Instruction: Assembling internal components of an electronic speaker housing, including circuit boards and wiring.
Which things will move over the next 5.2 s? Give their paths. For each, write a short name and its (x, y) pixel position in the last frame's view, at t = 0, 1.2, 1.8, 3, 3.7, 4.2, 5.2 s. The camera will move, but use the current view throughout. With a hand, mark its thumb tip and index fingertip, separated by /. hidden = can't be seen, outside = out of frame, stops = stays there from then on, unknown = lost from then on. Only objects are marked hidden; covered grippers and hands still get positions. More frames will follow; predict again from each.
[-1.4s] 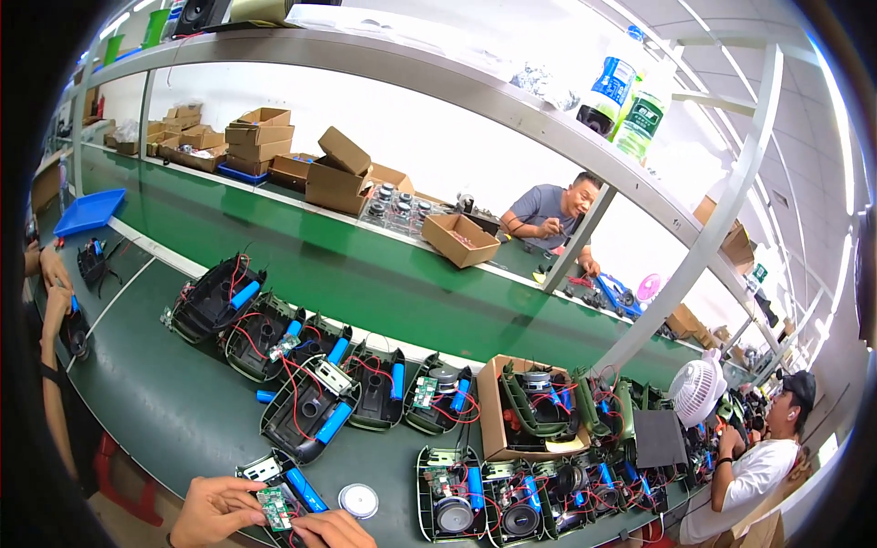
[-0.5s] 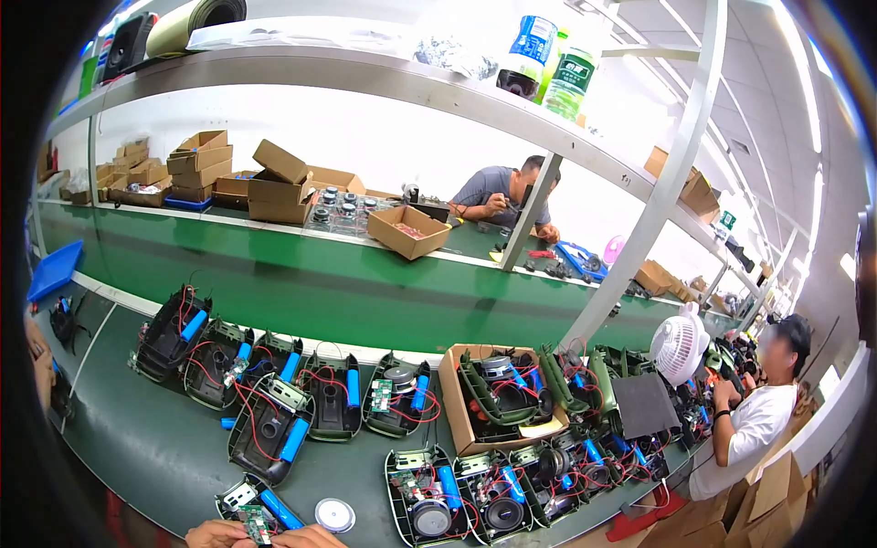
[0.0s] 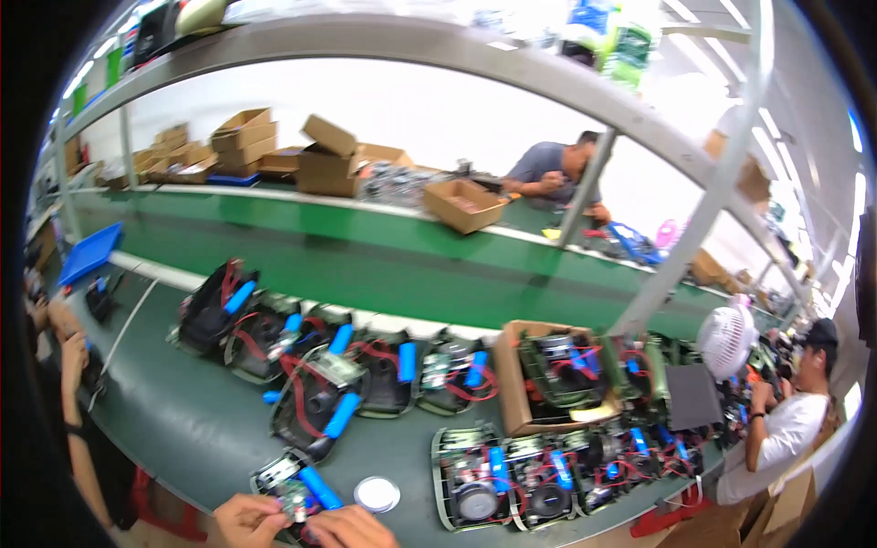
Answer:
green speaker housing with blue battery: (299, 496) (299, 496) (299, 496) (315, 504) (396, 507) (411, 472) (413, 460)
small green circuit board: (293, 508) (313, 496) (308, 495) (388, 447) stops
round silver speaker driver: (377, 495) (377, 495) (387, 490) (350, 525) (426, 490) stops
left hand: (278, 513)/(273, 500) (307, 516)/(298, 505) (293, 501)/(294, 486) (290, 494)/(278, 463) (355, 485)/(347, 459) (362, 501)/(364, 477) (300, 476)/(293, 440)
right hand: (318, 530)/(319, 522) (336, 524)/(335, 516) (399, 503)/(388, 473) outside/(368, 510) outside outside outside/(408, 547)

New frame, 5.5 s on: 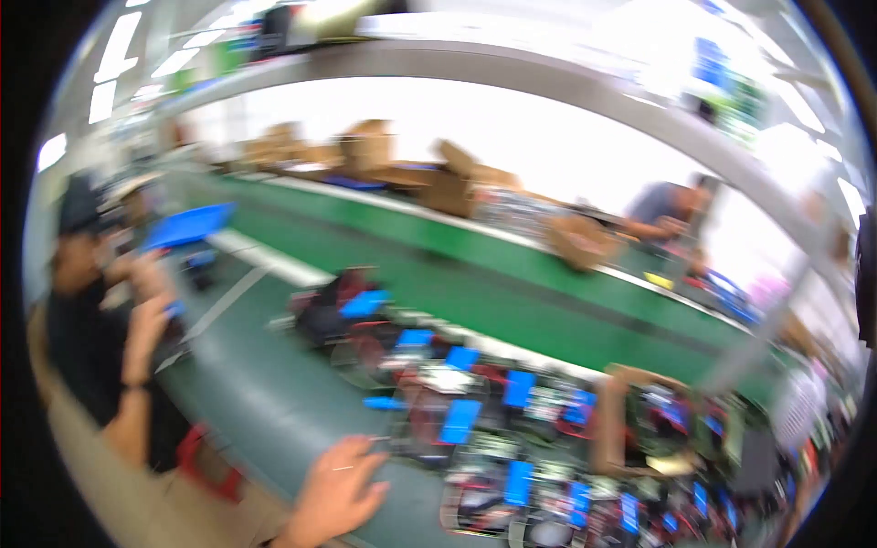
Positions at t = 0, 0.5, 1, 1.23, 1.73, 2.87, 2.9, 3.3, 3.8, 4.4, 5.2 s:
left hand: (386, 491)/(381, 460) (403, 487)/(400, 455) (394, 477)/(399, 448) (386, 479)/(389, 450) (395, 492)/(398, 460) (391, 486)/(399, 452) (382, 486)/(389, 451) (399, 496)/(398, 458) (401, 493)/(401, 455) (396, 487)/(397, 450) (382, 493)/(382, 455)

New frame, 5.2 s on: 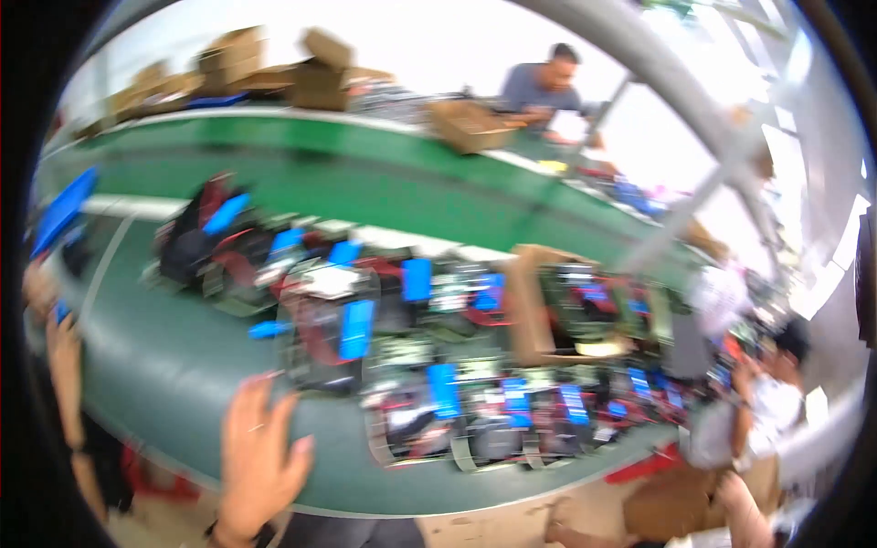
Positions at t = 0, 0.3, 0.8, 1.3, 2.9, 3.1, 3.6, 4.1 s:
left hand: (314, 444)/(297, 398) (322, 433)/(316, 389) (316, 434)/(309, 391) unknown
right hand: (438, 540)/(439, 532) (482, 538)/(491, 538) (386, 504)/(401, 512) (390, 501)/(393, 499) (382, 504)/(404, 512) (382, 503)/(402, 511) (381, 506)/(404, 517) (405, 503)/(424, 516)

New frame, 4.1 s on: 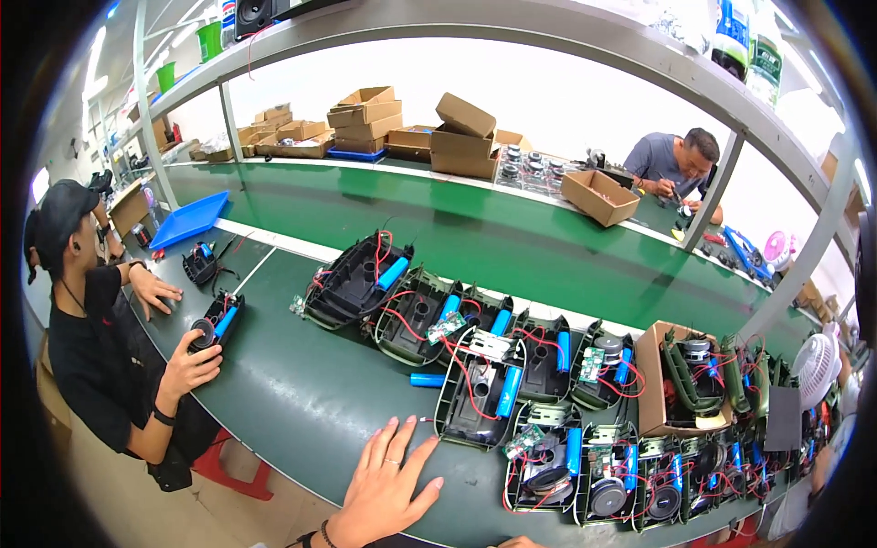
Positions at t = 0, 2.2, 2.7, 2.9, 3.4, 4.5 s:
green speaker housing with blue battery: (480, 388) (424, 437) (429, 458) (425, 463) (424, 463) (428, 440)
round black and silver speaker driver: hidden (746, 510) (746, 511) (748, 512) hidden (815, 412)
left hand: (440, 476)/(429, 449) (377, 484)/(374, 474) (378, 511)/(387, 494) (378, 521)/(395, 502) (372, 508)/(373, 476) (345, 441)/(350, 426)
right hand: (487, 544)/outside (732, 541)/(738, 538) (741, 505)/(754, 509) (746, 509)/(756, 513) unknown

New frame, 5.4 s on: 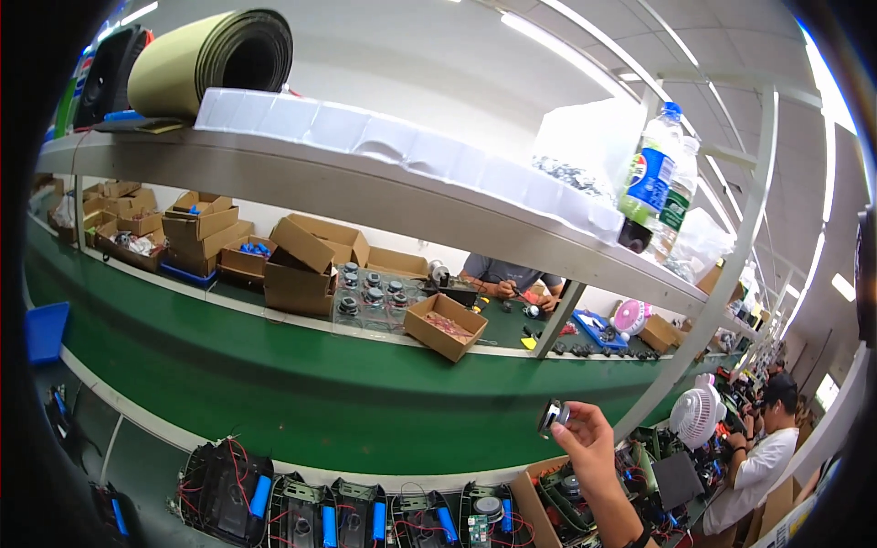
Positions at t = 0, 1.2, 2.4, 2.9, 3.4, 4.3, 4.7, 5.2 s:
round black and silver speaker driver: (554, 418) (460, 441) (578, 477) stops
right hand: (553, 428)/(567, 405) (469, 455)/(471, 433) outside outside stops

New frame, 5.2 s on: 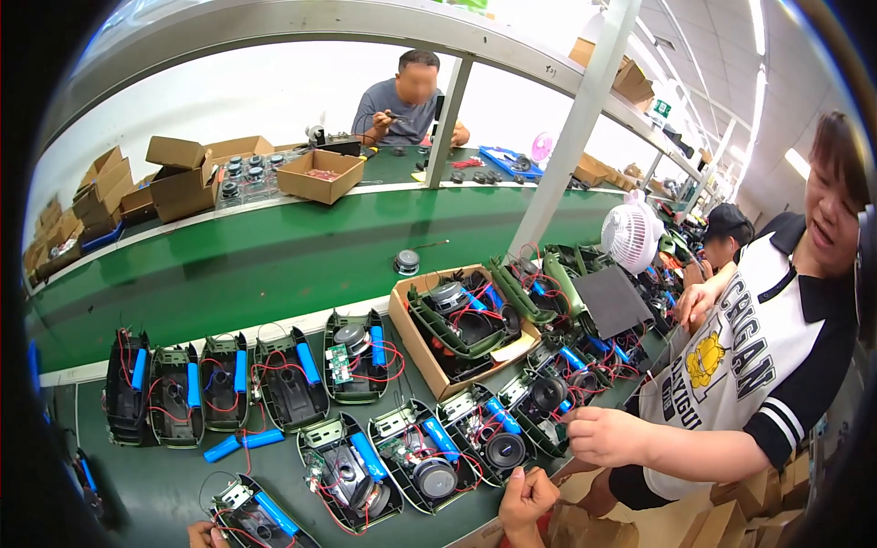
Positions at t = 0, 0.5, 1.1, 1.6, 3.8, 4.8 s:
green speaker housing with blue battery: (259, 518) (260, 519) (257, 533) (289, 520) (287, 525) (280, 502)
right hand: (518, 468)/(525, 493) (518, 464)/(525, 489) (496, 463)/(513, 484) (517, 457)/(526, 479) (543, 305)/(568, 273) (433, 536)/outside

